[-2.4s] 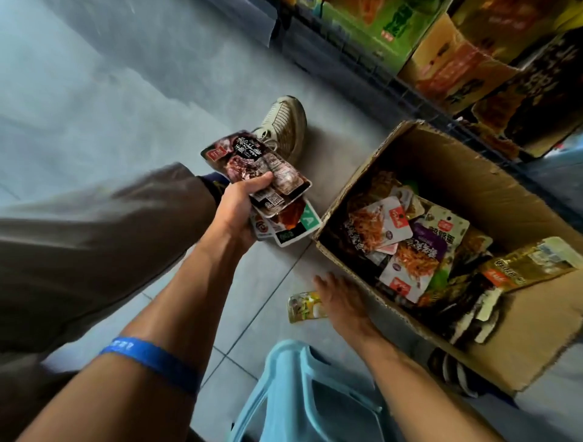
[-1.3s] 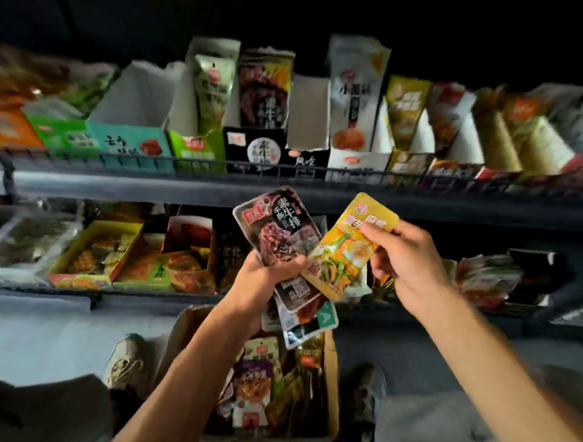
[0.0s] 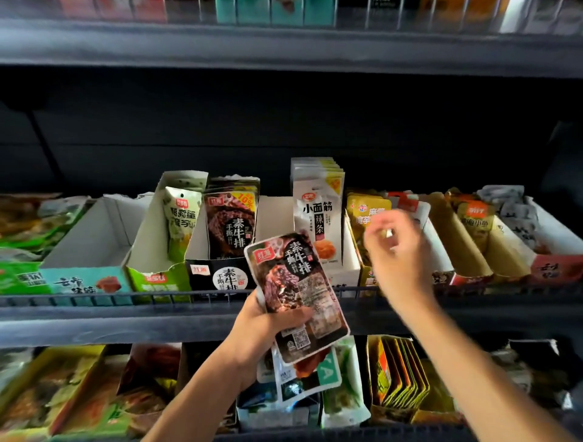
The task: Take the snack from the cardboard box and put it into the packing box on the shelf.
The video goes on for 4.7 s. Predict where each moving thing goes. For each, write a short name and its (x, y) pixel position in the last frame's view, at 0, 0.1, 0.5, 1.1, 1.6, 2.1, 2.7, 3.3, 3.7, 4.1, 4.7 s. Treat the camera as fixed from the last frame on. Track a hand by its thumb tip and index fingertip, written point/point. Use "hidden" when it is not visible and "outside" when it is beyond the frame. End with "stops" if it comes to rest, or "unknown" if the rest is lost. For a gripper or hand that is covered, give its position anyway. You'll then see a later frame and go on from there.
dark brown vegetarian steak packet: (297, 295) (304, 294) (328, 254) (235, 271) (225, 202) (229, 219) stops
white and teal snack packet: (308, 372) (312, 374) (262, 316) (207, 308) (164, 273) (188, 282) (217, 265) (139, 201) (139, 217) (138, 219) (132, 218)
red and white fish snack packet: (265, 369) (271, 366) (239, 362) (164, 344) (119, 309) (105, 320) (126, 295) (19, 299) (7, 300) outside (127, 271)
left hand: (318, 324)/(307, 294) (325, 321)/(316, 295) (271, 301)/(257, 259) (200, 273)/(202, 245) (127, 248)/(138, 250) (154, 254)/(166, 255) (167, 267)/(168, 270) (68, 272)/(42, 296) (65, 272)/(55, 289) (59, 268)/(42, 290) (153, 278)/(148, 255)
right hand: (352, 240)/(361, 228) (302, 276)/(315, 258) (327, 252)/(335, 244) (229, 266)/(258, 234) (242, 198)/(241, 195) (214, 214)/(224, 203) (191, 249)/(197, 232) (115, 187)/(119, 182) (122, 203)/(121, 195) (122, 191)/(128, 179) (169, 242)/(166, 243)

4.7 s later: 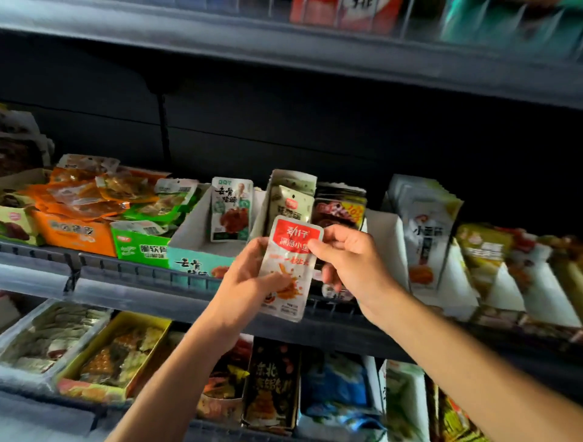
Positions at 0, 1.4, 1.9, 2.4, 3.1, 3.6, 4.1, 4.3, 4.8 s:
red and white fish snack packet: (289, 268) outside (570, 262) stops
left hand: (292, 276)/(288, 253) (566, 307)/(577, 279) (554, 335)/(576, 317) (538, 377)/(533, 311) outside outside outside outside outside
right hand: (310, 244)/(306, 244) outside (570, 243)/(571, 235) (575, 333)/outside outside outside outside outside outside

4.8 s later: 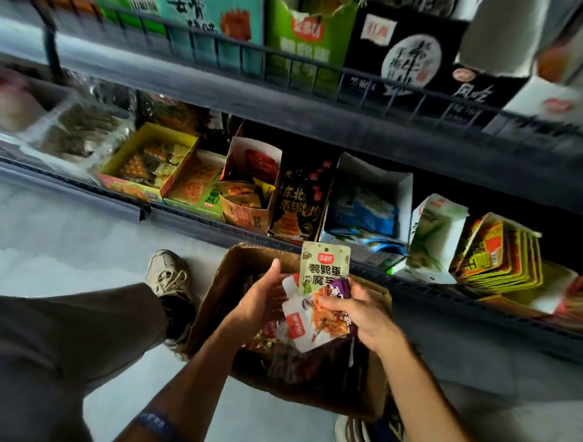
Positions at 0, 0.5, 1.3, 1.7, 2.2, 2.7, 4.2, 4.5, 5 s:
green quail egg snack packet: (324, 273) (368, 265) (344, 241) (357, 214) (451, 148) outside outside (499, 2) outside
white and purple squid packet: (319, 317) (348, 327) (351, 316) (358, 283) outside outside outside stops
white and purple squid packet: hidden (305, 347) (346, 350) (355, 324) (459, 235) outside (532, 97) (419, 66) outside
white and pink snack packet: (291, 286) (317, 256) (304, 245) (313, 218) (411, 115) outside outside outside outside
left hand: (283, 263)/(306, 282) (320, 265)/(324, 262) (351, 283)/(354, 267) (351, 241)/(355, 240) (472, 136)/(458, 136) outside outside outside outside
right hand: (314, 303)/(319, 283) (352, 314)/(350, 285) (351, 271)/(360, 252) (370, 259)/(384, 228) outside outside outside outside outside

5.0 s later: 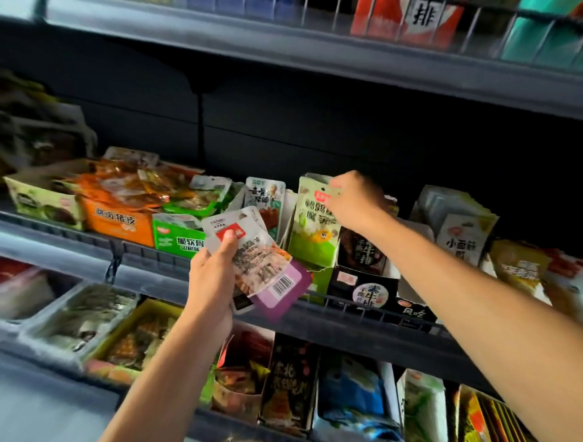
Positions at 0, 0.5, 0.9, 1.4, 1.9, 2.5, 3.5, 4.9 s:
white and purple squid packet: (260, 264) (268, 265) (277, 264) (336, 251) (419, 284) outside hidden outside
white and pink snack packet: (228, 251) (232, 244) (247, 239) (276, 254) (360, 289) (544, 311) outside outside
left hand: (236, 230)/(240, 239) (246, 226)/(253, 240) (256, 226)/(276, 234) (280, 251)/(280, 238) (362, 286)/(365, 266) (538, 305)/(542, 295) outside outside/(558, 350)
right hand: (329, 195)/(329, 202) (330, 206)/(333, 192) (259, 275)/(272, 236) (333, 239)/(326, 234) (423, 282)/(421, 263) outside outside outside

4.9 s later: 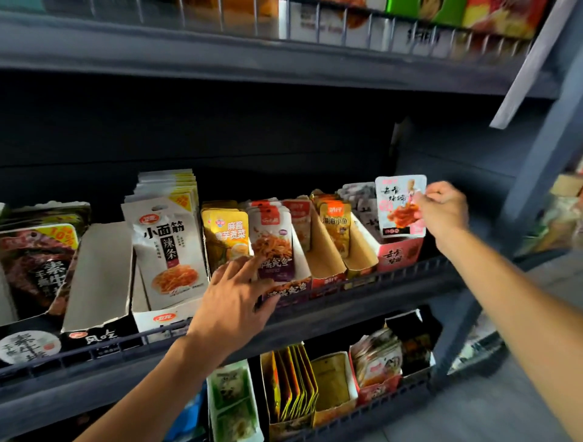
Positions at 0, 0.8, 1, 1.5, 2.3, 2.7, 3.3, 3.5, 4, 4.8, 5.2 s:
white and pink snack packet: (401, 206) (377, 222) stops
left hand: (277, 297)/(271, 293) (267, 317)/(264, 272) (217, 393)/(197, 329) outside outside outside outside outside outside outside outside
right hand: (411, 196)/(415, 194) (334, 267)/(360, 229) (241, 373)/(278, 307) outside outside outside outside outside outside outside outside

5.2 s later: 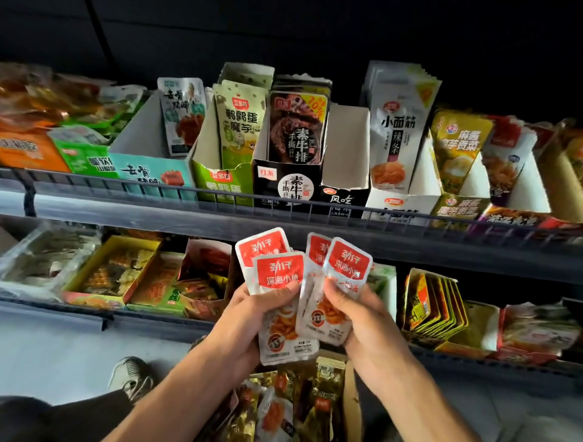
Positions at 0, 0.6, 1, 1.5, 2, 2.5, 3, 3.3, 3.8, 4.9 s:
bunch of red and white fish snack packets: (303, 293) (302, 306) (310, 314) (279, 271) (327, 264) outside outside outside outside (571, 164)
left hand: (297, 291)/(297, 281) (294, 301)/(297, 284) (292, 295)/(308, 296) (317, 289)/(301, 263) (363, 269)/(346, 243) outside/(580, 147) outside outside/(579, 126) (560, 147)/(567, 116) (573, 155)/outside
right hand: (324, 289)/(320, 275) (314, 308)/(311, 298) (320, 306)/(314, 292) (346, 282)/(309, 277) (348, 283)/(346, 246) outside outside (575, 204)/outside (561, 215)/(565, 209) (571, 207)/(571, 186)

